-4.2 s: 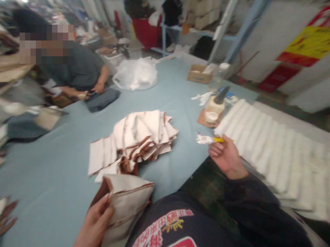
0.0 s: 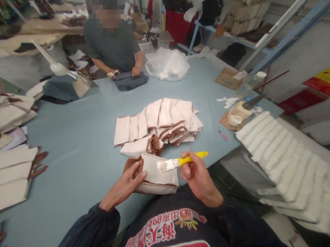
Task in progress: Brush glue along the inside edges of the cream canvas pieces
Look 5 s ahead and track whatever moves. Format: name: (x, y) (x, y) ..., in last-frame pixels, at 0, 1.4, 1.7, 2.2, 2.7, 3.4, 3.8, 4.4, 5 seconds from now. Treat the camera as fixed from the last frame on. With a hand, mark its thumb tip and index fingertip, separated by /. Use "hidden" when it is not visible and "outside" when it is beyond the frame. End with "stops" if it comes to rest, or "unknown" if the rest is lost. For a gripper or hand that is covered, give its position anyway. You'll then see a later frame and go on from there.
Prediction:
yellow-handled glue brush: (181, 161) (206, 149) (215, 145) (215, 149) (209, 159) (229, 146) (222, 162) (237, 146) (251, 135)
cream canvas piece with brown trim: (154, 175) (162, 171) (174, 165) (172, 152) (172, 149) (176, 150) (178, 151) (184, 146) (206, 163)
left hand: (146, 169)/(146, 161) (166, 173)/(165, 180) (169, 171)/(174, 177) (171, 168)/(179, 171) (171, 166)/(177, 171) (179, 167)/(184, 171) (180, 170)/(185, 176) (177, 150)/(176, 147) (195, 159)/(189, 160)
right hand: (189, 151)/(183, 157) (214, 140)/(205, 147) (224, 132)/(213, 143) (221, 137)/(207, 150) (215, 148)/(204, 160) (232, 136)/(220, 146) (224, 150)/(214, 162) (249, 133)/(232, 145) (258, 138)/(238, 138)

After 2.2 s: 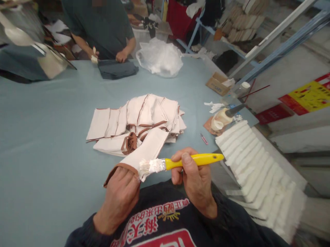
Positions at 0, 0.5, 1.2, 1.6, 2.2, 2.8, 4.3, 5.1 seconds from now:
yellow-handled glue brush: (178, 163) (172, 173) (196, 159) (187, 174) (201, 161) (205, 160) (198, 148) (225, 173)
cream canvas piece with brown trim: (140, 158) (142, 154) (147, 155) (150, 156) (152, 153) (161, 182) (153, 176) (175, 199)
left hand: (136, 177)/(145, 179) (137, 173)/(144, 178) (146, 174)/(151, 179) (148, 177)/(153, 183) (141, 158)/(143, 154) (145, 179)/(145, 176) (125, 172)/(135, 162) (162, 213)/(160, 226)
right hand: (185, 151)/(172, 162) (179, 161)/(169, 171) (200, 148)/(189, 157) (191, 162)/(180, 173) (214, 149)/(197, 159) (211, 166)/(191, 162) (191, 145)/(178, 139) (232, 164)/(212, 167)

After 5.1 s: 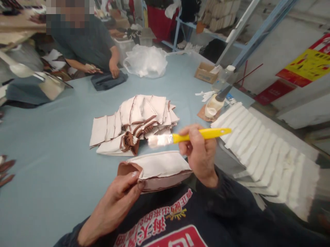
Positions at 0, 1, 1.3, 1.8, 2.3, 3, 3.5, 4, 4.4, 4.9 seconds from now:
yellow-handled glue brush: (186, 137) (178, 159) (170, 157) (184, 130) (191, 139) (187, 148) (169, 134) (159, 113) (147, 125) (154, 169)
cream canvas piece with brown trim: (157, 172) (147, 165) (141, 160) (147, 162) (161, 163) (159, 160) (145, 159) (140, 165) (137, 169) (129, 166)
left hand: (145, 182)/(146, 193) (135, 180)/(138, 188) (132, 177)/(133, 188) (136, 161)/(138, 164) (152, 154)/(148, 149) (152, 148)/(148, 145) (136, 151)/(135, 147) unknown
right hand: (188, 128)/(177, 136) (176, 154)/(167, 165) (169, 150)/(161, 162) (188, 120)/(178, 131) (186, 139)/(177, 144) (184, 150)/(173, 150) (160, 136)/(151, 131) (150, 113)/(146, 112) (142, 124)/(139, 126) (151, 162)/(145, 171)

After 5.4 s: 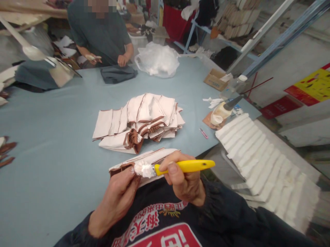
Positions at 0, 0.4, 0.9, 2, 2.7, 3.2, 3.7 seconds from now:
yellow-handled glue brush: (171, 167) (200, 147) (211, 151) (182, 134) (168, 126) (169, 158) hidden
cream canvas piece with brown trim: (144, 163) (165, 175) (183, 180) (162, 168) (151, 168) (145, 159) (149, 151)
left hand: (139, 175)/(140, 184) (149, 168)/(142, 167) (171, 174)/(166, 172) (140, 158)/(147, 160) (137, 178)/(141, 184) (135, 171)/(141, 178) (142, 162)/(148, 170)
right hand: (171, 163)/(162, 169) (209, 135)/(193, 148) (215, 148)/(201, 153) (177, 134)/(169, 133) (167, 123)/(162, 126) (171, 149)/(163, 158) unknown

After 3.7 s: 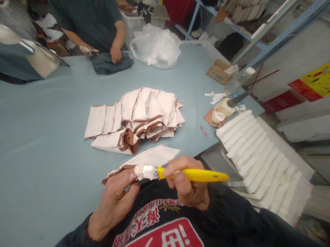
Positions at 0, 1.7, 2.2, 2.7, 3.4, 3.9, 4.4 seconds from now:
yellow-handled glue brush: hidden (216, 152) (208, 160) (225, 144) (178, 179) (189, 161) (151, 160)
cream canvas piece with brown trim: (144, 162) (188, 164) (184, 164) (174, 159) (138, 157) (124, 164) (32, 183)
left hand: (136, 177)/(142, 186) (182, 161)/(181, 157) (174, 160)/(168, 153) (157, 163)/(160, 161) (135, 181)/(142, 189) (98, 171)/(103, 163) (22, 216)/(35, 197)

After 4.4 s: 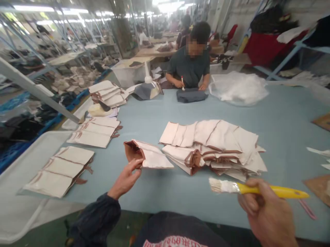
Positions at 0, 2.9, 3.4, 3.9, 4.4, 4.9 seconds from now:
yellow-handled glue brush: (255, 189) hidden (140, 153) (207, 186) (323, 246) (293, 218)
cream canvas piece with brown trim: (148, 155) hidden (78, 164) stops
cream canvas piece with brown trim: (176, 134) (176, 134) (176, 134) (176, 134) (175, 133) (167, 160)

